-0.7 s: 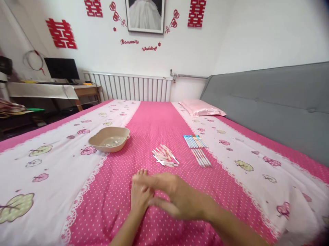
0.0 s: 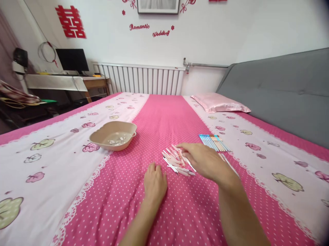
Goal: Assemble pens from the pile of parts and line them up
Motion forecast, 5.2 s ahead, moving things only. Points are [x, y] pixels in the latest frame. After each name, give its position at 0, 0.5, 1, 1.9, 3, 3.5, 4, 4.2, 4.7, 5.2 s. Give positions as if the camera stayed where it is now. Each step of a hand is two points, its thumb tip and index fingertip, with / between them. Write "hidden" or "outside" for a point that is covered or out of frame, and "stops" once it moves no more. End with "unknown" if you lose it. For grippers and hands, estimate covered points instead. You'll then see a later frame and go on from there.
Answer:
translucent pen grip section: hidden hidden [183, 155] [160, 162] [157, 163] [168, 168] [168, 168] [168, 167] [167, 167] [165, 166]
white pen refill: hidden hidden hidden hidden [168, 162] [176, 141] [172, 145] [170, 146] [167, 152] [165, 162]
left hand: [162, 172]/[159, 167] [165, 175]/[162, 168] [166, 176]/[164, 168] [165, 165]/[162, 159] [162, 164]/[160, 161] [169, 170]/[170, 164] [169, 170]/[169, 166] [169, 170]/[169, 166] [168, 170]/[169, 166] [168, 169]/[168, 164]
right hand: [185, 152]/[179, 152] [178, 157]/[174, 155] [184, 157]/[180, 156] [166, 168]/[165, 165] [175, 166]/[171, 163] [175, 147]/[180, 129] [171, 153]/[174, 131] [169, 156]/[171, 134] [168, 158]/[167, 140] [186, 143]/[184, 135]

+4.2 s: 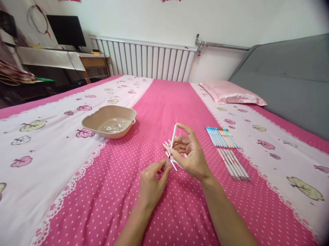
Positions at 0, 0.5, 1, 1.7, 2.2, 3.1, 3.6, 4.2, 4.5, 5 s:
translucent pen grip section: [168, 163] [167, 163] [165, 162] stops
white pen refill: [173, 140] [169, 146] [166, 157] stops
pink patterned pen barrel: hidden hidden [186, 167] [186, 167] [186, 167] [186, 167] [185, 165] [182, 148] [185, 144] [184, 146]
left hand: [169, 167]/[170, 162] [169, 167]/[169, 161] [169, 165]/[169, 159] [167, 164]/[165, 157] [166, 163]/[163, 156] [166, 164]/[164, 157] [166, 164]/[164, 156] [167, 164]/[166, 158] stops
right hand: [171, 151]/[177, 125] [169, 154]/[171, 132] [193, 137]/[191, 126] [189, 154]/[187, 153] [174, 158]/[179, 159] [186, 148]/[186, 147] [186, 168]/[186, 164] [181, 153]/[183, 147] [186, 150]/[188, 146] [185, 149]/[183, 146]

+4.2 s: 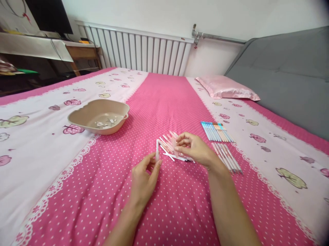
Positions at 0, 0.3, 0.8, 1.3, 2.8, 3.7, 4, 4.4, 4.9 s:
right hand: [174, 149]/[177, 142] [180, 145]/[182, 141] [179, 144]/[178, 141] [168, 150]/[159, 146] [186, 145]/[182, 139] [176, 148]/[178, 146] [173, 145]/[170, 141] [175, 144]/[171, 141] [177, 140]/[173, 137]

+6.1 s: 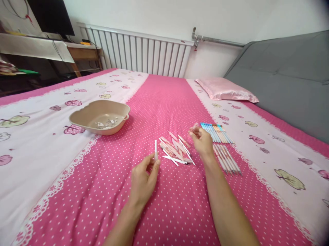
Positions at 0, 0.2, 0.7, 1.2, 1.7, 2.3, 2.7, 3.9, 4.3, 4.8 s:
translucent pen grip section: [156, 156] [158, 158] [163, 161] [162, 161] [162, 160] [160, 161] [161, 162] [160, 161] [161, 162] [162, 169]
white pen refill: [156, 152] [158, 153] [164, 156] [164, 156] [163, 156] hidden hidden hidden hidden hidden
pink patterned pen barrel: [194, 128] [191, 125] [179, 130] [172, 134] [165, 140] [163, 142] [166, 143] stops
left hand: [160, 161]/[159, 155] [161, 163]/[161, 157] [162, 166]/[164, 157] [162, 165]/[163, 157] [162, 166]/[163, 157] [161, 165]/[162, 157] [163, 164]/[160, 156] [161, 163]/[163, 160] [161, 163]/[166, 161] [162, 166]/[170, 167]
right hand: [191, 132]/[190, 130] [188, 127]/[187, 123] [173, 135]/[172, 128] [168, 142]/[165, 134] [163, 147]/[160, 142] [161, 151]/[159, 146] [162, 150]/[160, 144] [163, 149]/[161, 146] [162, 151]/[160, 144] [164, 153]/[160, 146]

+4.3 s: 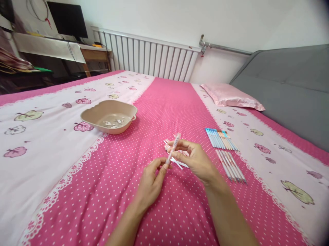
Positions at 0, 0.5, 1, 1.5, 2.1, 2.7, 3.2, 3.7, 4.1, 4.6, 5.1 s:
translucent pen grip section: [168, 163] [169, 170] [170, 168] [170, 168] [169, 172] stops
left hand: [168, 164]/[173, 163] [170, 167]/[176, 169] [172, 167]/[173, 168] [170, 167]/[174, 171] [170, 167]/[174, 170] [169, 166]/[173, 171] [169, 166]/[172, 173] [170, 166]/[173, 169] stops
right hand: [170, 152]/[168, 145] [172, 155]/[167, 147] [168, 157]/[169, 145] [171, 157]/[166, 143] [170, 152]/[168, 139] [168, 155]/[167, 141] [170, 155]/[164, 143] [168, 154]/[165, 142] [171, 154]/[166, 141] [171, 153]/[165, 140] [167, 158]/[167, 145]

